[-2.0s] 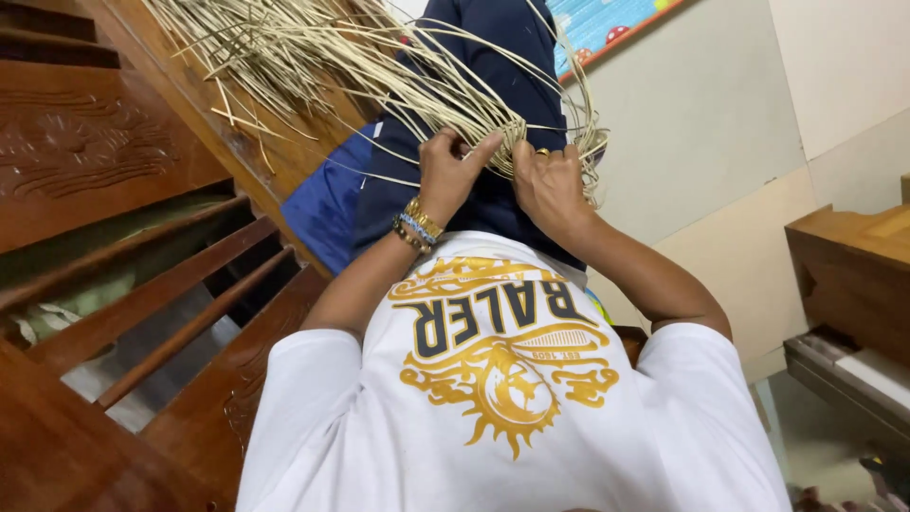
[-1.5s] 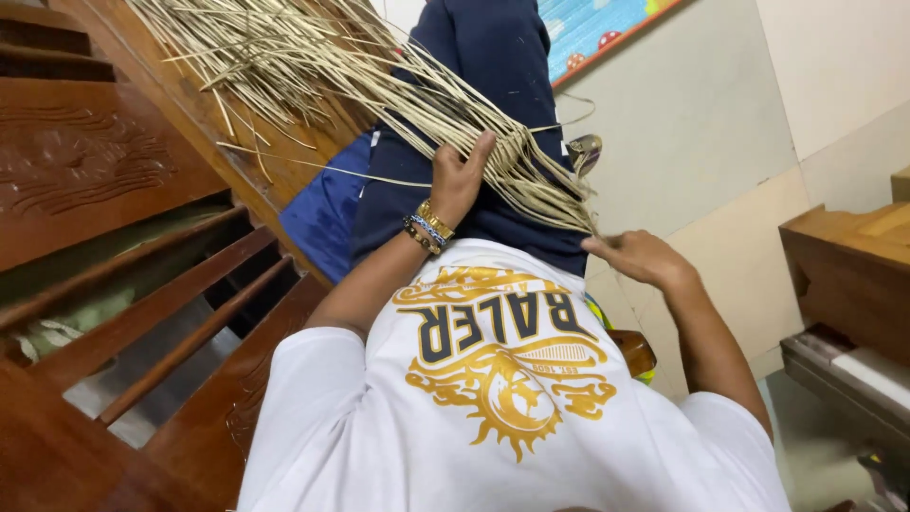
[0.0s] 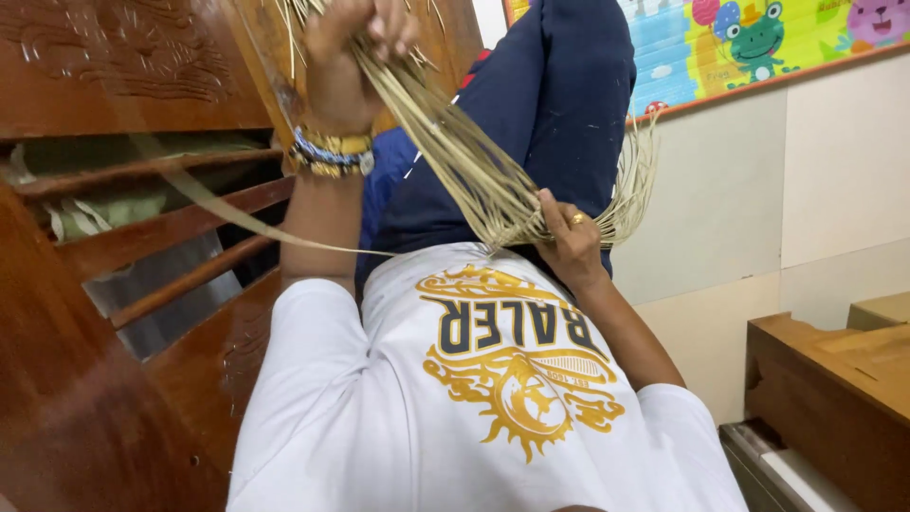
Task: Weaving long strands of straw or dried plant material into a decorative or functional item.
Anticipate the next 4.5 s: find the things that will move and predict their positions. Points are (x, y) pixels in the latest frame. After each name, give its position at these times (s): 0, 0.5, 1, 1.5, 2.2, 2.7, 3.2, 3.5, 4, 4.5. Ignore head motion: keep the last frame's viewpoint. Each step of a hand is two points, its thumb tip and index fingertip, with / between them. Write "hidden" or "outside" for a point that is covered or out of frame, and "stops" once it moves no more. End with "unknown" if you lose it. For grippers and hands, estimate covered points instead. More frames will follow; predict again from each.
partly woven straw bundle: (515, 216) (546, 134) (532, 127) (532, 129) (515, 171) (527, 157) (546, 148) (542, 131) (537, 138) (537, 138)
left hand: outside/(372, 29) outside outside outside/(357, 26) (477, 96)/(482, 88) (462, 55)/(449, 72) (529, 162)/(517, 159) (516, 149)/(516, 148) (468, 178)/(456, 150) (471, 180)/(477, 169)
right hand: (531, 217)/(545, 190) (558, 151)/(591, 96) (548, 151)/(580, 80) (549, 161)/(577, 106) (537, 181)/(529, 152) (549, 172)/(546, 140) (531, 183)/(566, 136) (639, 208)/(639, 193) (660, 387)/(684, 380) (686, 479)/(721, 498)

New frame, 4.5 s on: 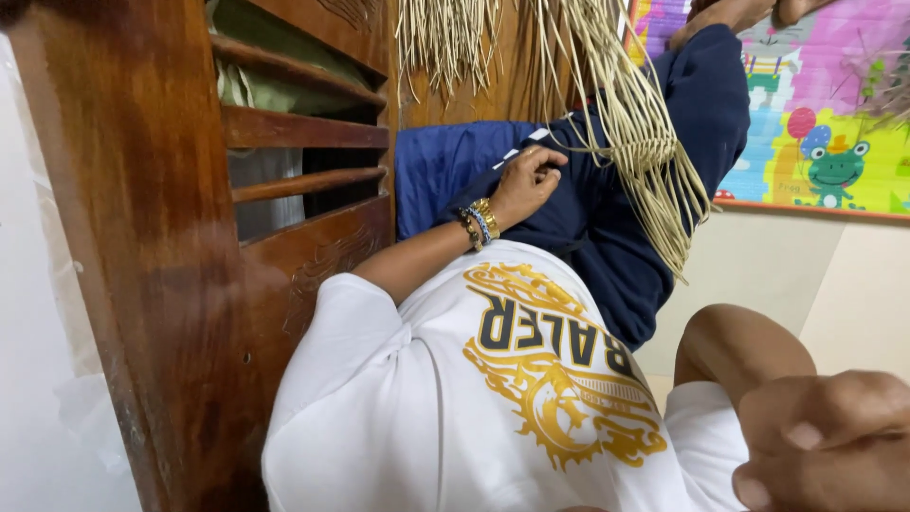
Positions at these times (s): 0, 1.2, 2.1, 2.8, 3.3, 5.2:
single long straw strand: hidden hidden (474, 84) (516, 217) (675, 205) (557, 150)
left hand: (553, 177)/(562, 169) (470, 92)/(477, 102) (484, 143)/(488, 141) (432, 156)/(443, 172) (579, 183)/(579, 187) (405, 100)/(422, 101)
right hand: (756, 487)/(792, 511) (577, 270)/(572, 252) (561, 222)/(552, 208) (614, 261)/(558, 275) (786, 291)/(825, 282) (688, 225)/(685, 224)

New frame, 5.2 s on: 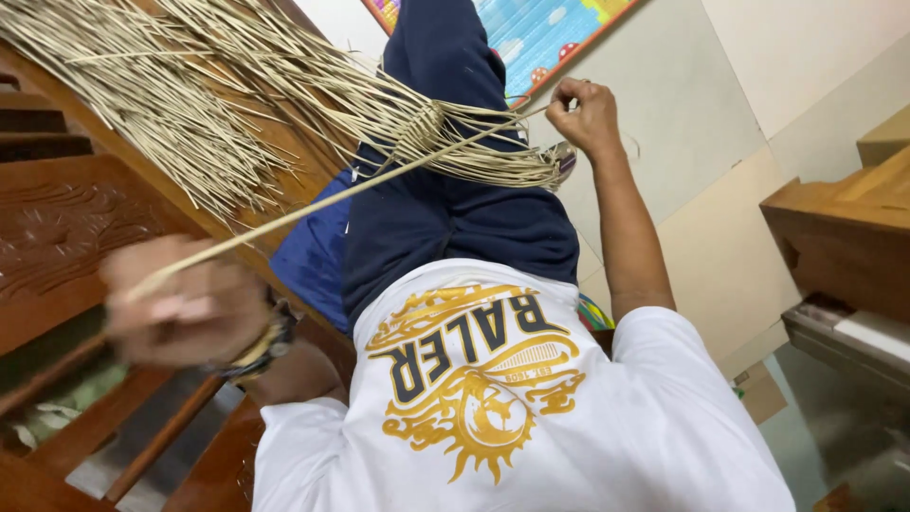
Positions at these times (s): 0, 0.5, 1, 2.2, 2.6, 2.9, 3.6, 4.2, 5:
single long straw strand: (355, 189) (326, 194) (618, 88) (462, 155) (476, 29) (420, 128) (434, 121) (437, 123) (442, 118)
right hand: (560, 105)/(558, 106) (667, 149)/(665, 151) (648, 87)/(648, 91) (736, 205)/(733, 216) (673, 90)/(675, 96) (465, 94)/(476, 91) (453, 98)/(461, 101) (454, 98)/(461, 102) (441, 185)/(470, 149)

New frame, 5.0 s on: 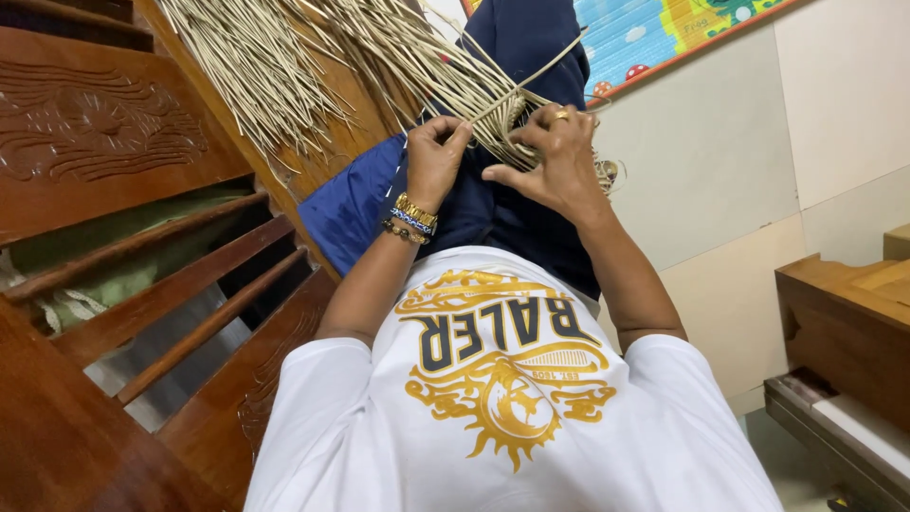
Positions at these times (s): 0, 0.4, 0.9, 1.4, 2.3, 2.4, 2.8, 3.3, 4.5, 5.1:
left hand: (467, 128)/(470, 130) (474, 131)/(475, 132) (473, 125)/(476, 127) (480, 124)/(481, 130) (485, 124)/(492, 123) (487, 125)/(494, 124) (492, 131)/(491, 125) (493, 123)/(496, 128) (504, 132)/(505, 123) (502, 129)/(505, 123)
right hand: (483, 171)/(520, 141) (487, 145)/(508, 143) (600, 106)/(579, 83) (484, 132)/(483, 126) (493, 136)/(493, 122) (493, 137)/(495, 127) (490, 120)/(490, 102) (504, 128)/(501, 120) (498, 120)/(502, 107) (512, 125)/(505, 101)

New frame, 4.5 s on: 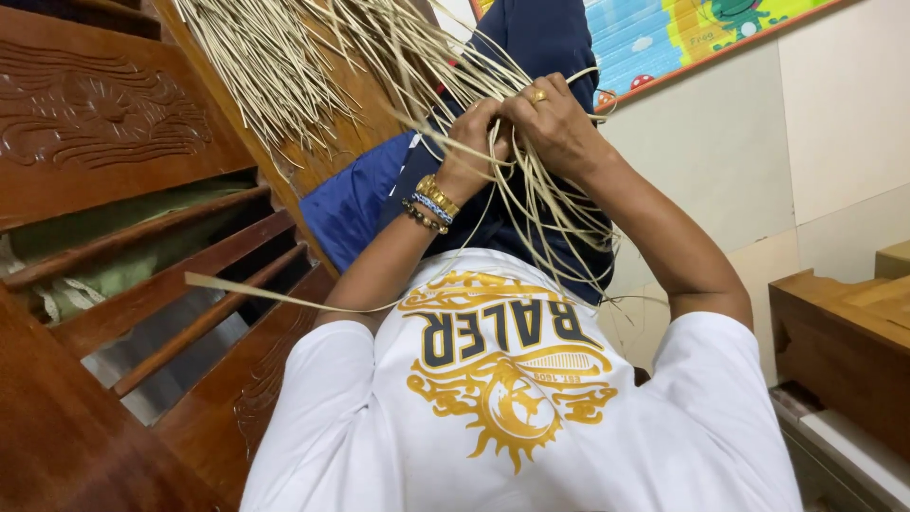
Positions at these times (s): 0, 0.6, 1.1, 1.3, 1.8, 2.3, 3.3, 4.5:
right hand: (503, 120)/(507, 106) (516, 125)/(510, 100) (515, 131)/(511, 120) (513, 131)/(509, 119) (511, 122)/(515, 118) (514, 118)/(516, 111) (517, 138)/(518, 124) (518, 115)/(523, 113)

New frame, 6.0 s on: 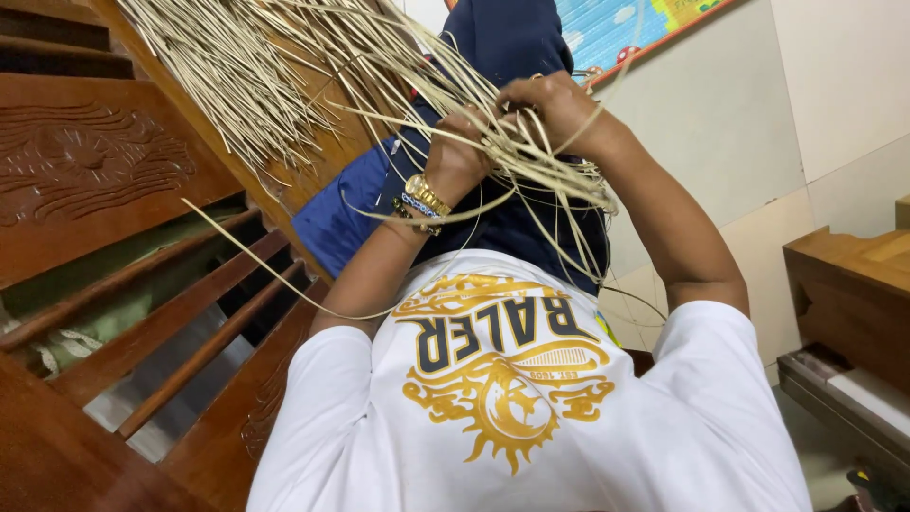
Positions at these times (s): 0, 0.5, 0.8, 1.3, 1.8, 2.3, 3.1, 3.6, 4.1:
partly woven straw bundle: (502, 134) (496, 139) (503, 138) (502, 134) (505, 124) (494, 132) (498, 127) (503, 126) (510, 116)
left hand: (501, 135)/(488, 131) (497, 139)/(497, 132) (511, 155)/(505, 132) (481, 134)/(477, 123) (486, 137)/(488, 124) (481, 128)/(497, 117) (513, 125)/(525, 114) (502, 80)/(509, 81) outside/(414, 2)
right hand: (506, 114)/(497, 94) (504, 142)/(508, 133) (507, 115)/(516, 118) (523, 127)/(523, 138) (498, 72)/(510, 73) (515, 182)/(527, 183) (485, 147)/(500, 136) (508, 193)/(522, 175) (612, 198)/(619, 201)

